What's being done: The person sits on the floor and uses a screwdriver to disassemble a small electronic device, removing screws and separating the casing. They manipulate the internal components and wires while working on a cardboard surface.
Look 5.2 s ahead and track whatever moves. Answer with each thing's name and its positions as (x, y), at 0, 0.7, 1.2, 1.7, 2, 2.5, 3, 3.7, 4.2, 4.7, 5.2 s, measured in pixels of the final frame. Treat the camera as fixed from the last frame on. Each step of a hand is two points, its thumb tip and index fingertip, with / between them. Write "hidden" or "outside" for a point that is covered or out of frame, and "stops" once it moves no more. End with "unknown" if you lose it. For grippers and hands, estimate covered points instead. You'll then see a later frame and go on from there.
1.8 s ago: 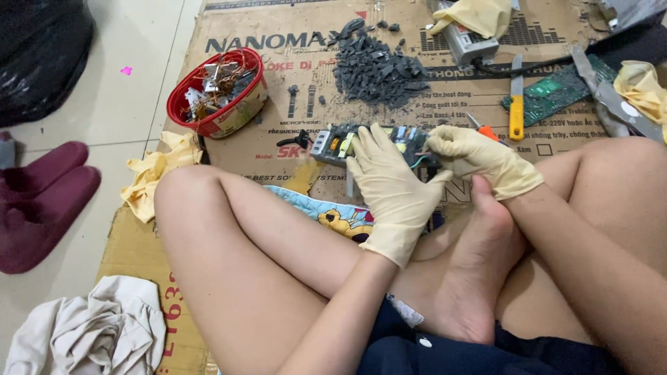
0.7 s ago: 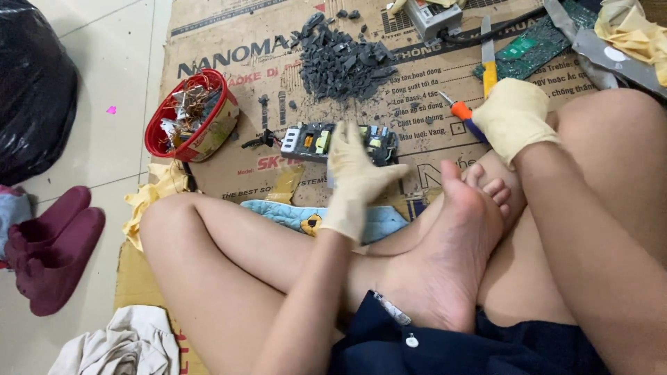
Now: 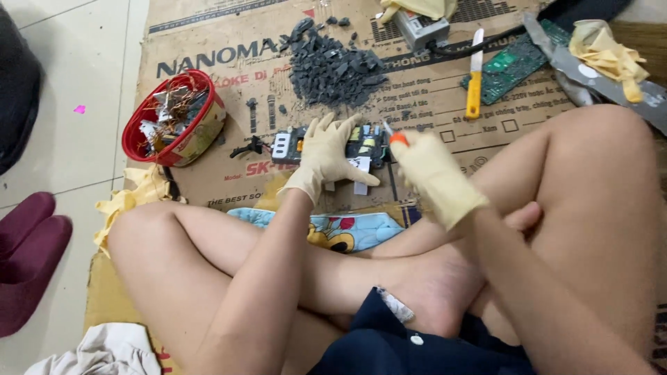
gray-coated power supply circuit board: (331, 147) (326, 150) (321, 152) (319, 149) (318, 148) (324, 147) (325, 145) (335, 156) (335, 162) (330, 164) (336, 167)
orange and blue screwdriver: (402, 148) (392, 178) (384, 175) (382, 174) (426, 144) (401, 153) (403, 152) (411, 149) (415, 149) (408, 151) (408, 148)
left hand: (376, 187)/(359, 115) (371, 189)/(355, 132) (367, 192)/(345, 139) (366, 189)/(347, 131) (370, 185)/(345, 129) (341, 178)/(347, 122) (337, 170)/(348, 127) (351, 190)/(362, 133) (355, 194)/(361, 144) (350, 195)/(358, 141) (352, 189)/(360, 119)
right hand: (395, 145)/(398, 139) (385, 169)/(393, 166) (382, 172)/(384, 167) (381, 167)/(383, 160) (431, 133)/(423, 141) (392, 151)/(400, 144) (385, 152)/(393, 151) (395, 168)/(392, 165) (394, 161)/(396, 153) (363, 156)/(384, 166) (362, 164)/(378, 167)

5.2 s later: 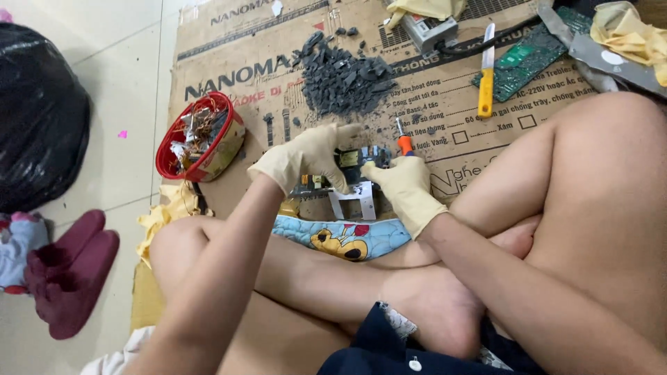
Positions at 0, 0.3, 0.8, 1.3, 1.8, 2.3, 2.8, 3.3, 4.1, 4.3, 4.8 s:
gray-coated power supply circuit board: (339, 172) (340, 170) (337, 173) (336, 174) (331, 173) (331, 172) (327, 173) (329, 174) (318, 175) (317, 176) (317, 170)
orange and blue screwdriver: (407, 150) (406, 151) (404, 150) (411, 149) (429, 146) stops
left hand: (350, 194)/(359, 124) (380, 125)/(396, 148) (386, 120)/(383, 155) (386, 116)/(390, 158) (394, 143)/(365, 163) (393, 141)/(366, 159) (385, 148)/(367, 158) (396, 143)/(392, 138) (267, 163)/(258, 179) (266, 162)/(266, 175) (272, 160)/(268, 173)
right hand: (364, 168)/(382, 170) (356, 172)/(372, 172) (357, 172)/(370, 175) (353, 167)/(378, 157) (357, 170)/(401, 153) (357, 174)/(398, 158) (359, 173)/(393, 155) (365, 172)/(401, 151) (344, 169)/(371, 177) (340, 173)/(371, 174) (336, 162)/(369, 172)

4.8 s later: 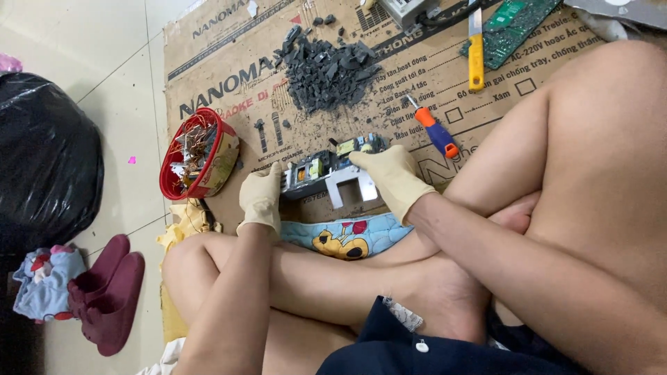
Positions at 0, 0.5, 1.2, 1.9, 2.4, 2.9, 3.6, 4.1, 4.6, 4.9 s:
gray-coated power supply circuit board: (325, 167) (325, 168) (331, 169) (339, 178) (332, 176) stops
orange and blue screwdriver: (432, 127) (432, 127) (432, 127) (434, 131) (396, 179) (404, 170) (401, 170) (395, 178) (396, 184) (393, 183)
left hand: (278, 165)/(278, 177) (280, 166)/(281, 183) (280, 167)/(280, 182) (357, 142)/(351, 142) (358, 134)/(358, 153) stops
right hand: (342, 157)/(379, 160) (346, 167)/(383, 155) (364, 166)/(394, 150) (435, 142)/(450, 131) (390, 185)/(390, 156) (402, 174)/(399, 157) (391, 167)/(397, 159) (387, 167)/(392, 162) (392, 169)/(394, 167) (393, 190)/(396, 164)

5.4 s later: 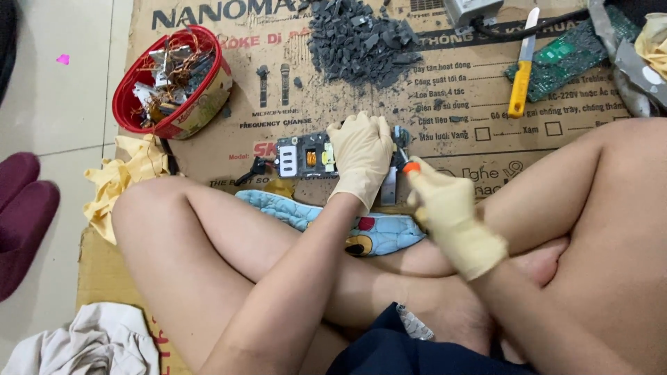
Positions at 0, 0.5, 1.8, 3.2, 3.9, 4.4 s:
orange and blue screwdriver: (417, 177) (418, 178) (415, 181) (447, 157) (417, 144) (458, 116)
right hand: (417, 171)/(418, 158) (415, 176)/(418, 162) (410, 165)/(409, 195) (410, 146)/(428, 150) (404, 152)/(411, 141) (435, 102)/(435, 106)

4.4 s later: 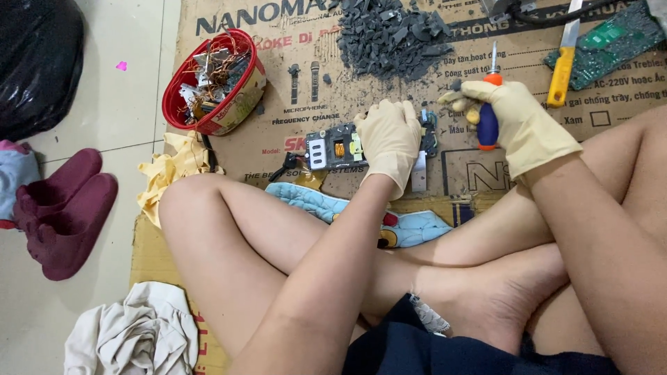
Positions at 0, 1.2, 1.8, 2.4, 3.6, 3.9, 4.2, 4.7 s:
orange and blue screwdriver: (490, 101) (475, 158) (463, 142) (447, 169) (456, 164) (452, 159) (496, 136) (480, 137)
left hand: (407, 101)/(405, 124) (402, 108)/(393, 127) (396, 112)/(387, 124) (398, 108)/(389, 123) (383, 108)/(377, 119) (385, 101)/(377, 111) (388, 100)/(381, 112) (386, 102)/(381, 115)
right hand: (465, 87)/(465, 90) (466, 157)/(463, 146) (454, 136)/(450, 136) (436, 164)/(439, 151) (443, 171)/(455, 174) (433, 167)/(445, 186) (492, 140)/(494, 149) (461, 139)/(474, 142)

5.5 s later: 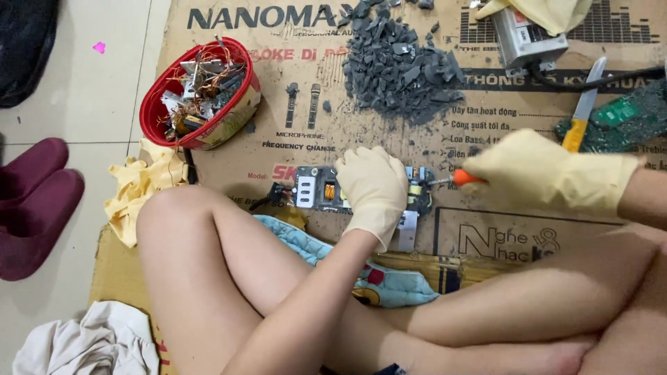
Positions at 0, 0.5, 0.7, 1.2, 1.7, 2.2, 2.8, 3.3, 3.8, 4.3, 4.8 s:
gray-coated power supply circuit board: (363, 192) (365, 190) (367, 188) (370, 189) (368, 187) (370, 190) (371, 193) (369, 195) (376, 188) (380, 185) (381, 183)
orange and blue screwdriver: (474, 177) (470, 205) (477, 204) (483, 203) (440, 225) (441, 212) (454, 191) (462, 207) (485, 197) (480, 170) (473, 168)
left hand: (390, 157)/(377, 161) (392, 155)/(380, 159) (394, 153)/(381, 158) (397, 154)/(385, 160) (393, 153)/(382, 162) (395, 153)/(387, 164) (400, 163)/(391, 173) (399, 162)/(390, 172) (407, 159)/(398, 168) (406, 157)/(397, 162) (403, 152)/(395, 159)
right hand: (471, 189)/(479, 181) (454, 202)/(457, 229) (462, 209)/(462, 196) (474, 192)/(477, 215) (454, 203)/(427, 227) (444, 200)/(435, 221) (418, 195)/(447, 187) (464, 188)/(458, 207) (468, 204)/(479, 184) (467, 177)/(474, 165) (456, 168)/(469, 158)

